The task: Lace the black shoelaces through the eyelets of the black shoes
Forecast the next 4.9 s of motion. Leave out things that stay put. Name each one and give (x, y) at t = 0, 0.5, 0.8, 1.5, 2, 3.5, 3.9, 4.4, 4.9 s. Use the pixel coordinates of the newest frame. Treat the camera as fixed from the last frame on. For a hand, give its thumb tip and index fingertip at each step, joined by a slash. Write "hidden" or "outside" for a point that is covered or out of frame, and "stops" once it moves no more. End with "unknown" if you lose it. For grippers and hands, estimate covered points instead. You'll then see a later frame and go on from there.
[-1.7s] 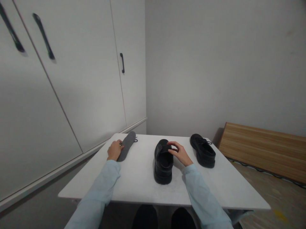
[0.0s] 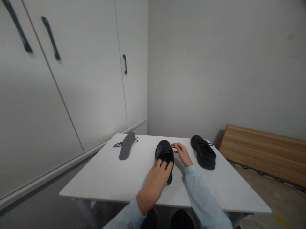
black shoe without lace: (164, 158) (164, 159) (161, 159) (131, 141) (127, 141) (125, 143) stops
black laced shoe: (204, 153) (204, 153) (204, 153) (204, 153) (204, 153) (203, 152) (202, 152) (201, 151) (181, 155)
black shoelace: (205, 142) (205, 142) (205, 142) (205, 142) (205, 142) (205, 142) (205, 143) (204, 141) (183, 145)
left hand: (164, 177)/(172, 163) (162, 179)/(171, 164) (153, 172)/(163, 157) (125, 152)/(134, 140) (120, 155)/(127, 143) (160, 157)/(163, 157) (158, 157)/(161, 157) (156, 155)/(159, 155) (157, 154)/(160, 154)
right hand: (174, 145)/(172, 146) (174, 152)/(172, 152) (175, 154)/(172, 152) (175, 154)/(171, 152) (175, 154)/(171, 152) (197, 146)/(196, 143) (200, 152)/(202, 151) (202, 151)/(201, 148) (180, 156)/(179, 155)

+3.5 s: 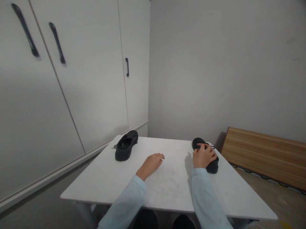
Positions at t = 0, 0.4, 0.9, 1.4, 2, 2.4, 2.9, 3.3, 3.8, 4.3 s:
black laced shoe: (206, 155) (204, 155) (203, 154) (183, 158) (170, 164) stops
black shoelace: (210, 146) (208, 146) (207, 145) (186, 148) (171, 151) (170, 150) (169, 152) (169, 151) (170, 151) (174, 150)
left hand: (162, 160)/(165, 160) (159, 160)/(162, 160) (158, 158)/(161, 158) (158, 156)/(162, 156) (164, 156)/(166, 148) (166, 158)/(168, 150) (167, 158)/(168, 150) (167, 158)/(168, 151) (169, 156)/(168, 152) (168, 155)/(167, 151)
right hand: (199, 149)/(199, 145) (203, 155)/(204, 154) (204, 154)/(203, 151) (182, 159)/(181, 158) (164, 171)/(163, 169) (166, 166)/(166, 163) (169, 152)/(170, 152) (170, 150)/(171, 154) (171, 149)/(172, 152) (180, 144)/(179, 148)

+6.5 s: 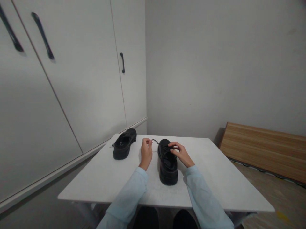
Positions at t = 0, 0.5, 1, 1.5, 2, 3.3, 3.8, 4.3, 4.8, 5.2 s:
black shoelace: (159, 144) (165, 148) (167, 149) (167, 150) (167, 150) (173, 147) (177, 147) (174, 150) (163, 149) (158, 148)
left hand: (150, 141)/(150, 142) (162, 146)/(161, 146) (167, 152)/(167, 150) (167, 152)/(166, 150) (166, 152)/(166, 149) (168, 153)/(167, 150) (168, 154)/(169, 152) (164, 150)/(164, 150) (152, 142)/(154, 142) (148, 139)/(147, 139)
right hand: (171, 150)/(169, 147) (170, 150)/(168, 150) (170, 153)/(168, 150) (170, 153)/(168, 151) (168, 152)/(169, 151) (176, 143)/(177, 144) (180, 142)/(183, 142) (179, 147)/(183, 141) (179, 145)/(179, 143) (171, 147)/(172, 148)

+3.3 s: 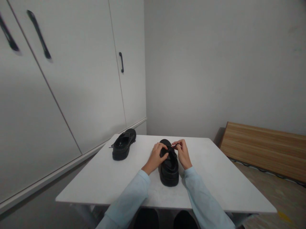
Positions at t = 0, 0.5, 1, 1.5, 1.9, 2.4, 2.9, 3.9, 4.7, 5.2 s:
black shoelace: (173, 148) (177, 147) (174, 150) (163, 149) (158, 148) (165, 151) (169, 150) (172, 149) stops
left hand: (168, 153)/(167, 150) (168, 154)/(169, 153) (164, 151)/(164, 151) (151, 143)/(154, 142) (148, 140)/(146, 139) (146, 138)/(159, 144) (167, 154)/(167, 147) stops
right hand: (176, 144)/(177, 144) (180, 142)/(183, 142) (179, 148)/(183, 141) (179, 145)/(179, 143) (171, 147)/(172, 148) (170, 149)/(171, 151) (170, 147)/(171, 149) (172, 148)/(174, 144) (174, 146)/(176, 143) (174, 147)/(175, 144)

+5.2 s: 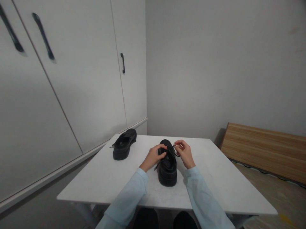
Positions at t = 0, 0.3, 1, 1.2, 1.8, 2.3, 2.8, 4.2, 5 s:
black shoelace: (174, 149) (172, 149) (171, 151) (171, 150) (174, 144) (167, 150) (164, 152) (163, 152) (162, 150)
right hand: (174, 147)/(176, 144) (174, 149)/(173, 144) (171, 152)/(173, 148) (172, 151)/(174, 147) (179, 145)/(180, 143) (171, 150)/(171, 143) (168, 156)/(168, 146) stops

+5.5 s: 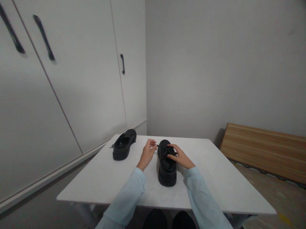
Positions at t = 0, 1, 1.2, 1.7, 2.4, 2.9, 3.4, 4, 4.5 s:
black shoelace: (159, 146) (164, 152) (164, 152) (168, 151) (171, 150) stops
left hand: (157, 146)/(155, 144) (152, 141)/(156, 146) (157, 144)/(159, 147) (163, 150)/(165, 146) (167, 157)/(166, 145) stops
right hand: (168, 155)/(167, 146) (170, 149)/(168, 146) (173, 147)/(171, 146) (171, 150)/(172, 150) (171, 148)/(172, 150) (172, 146)/(173, 148) (173, 147)/(174, 145) (174, 148)/(173, 147) (173, 149)/(173, 149)

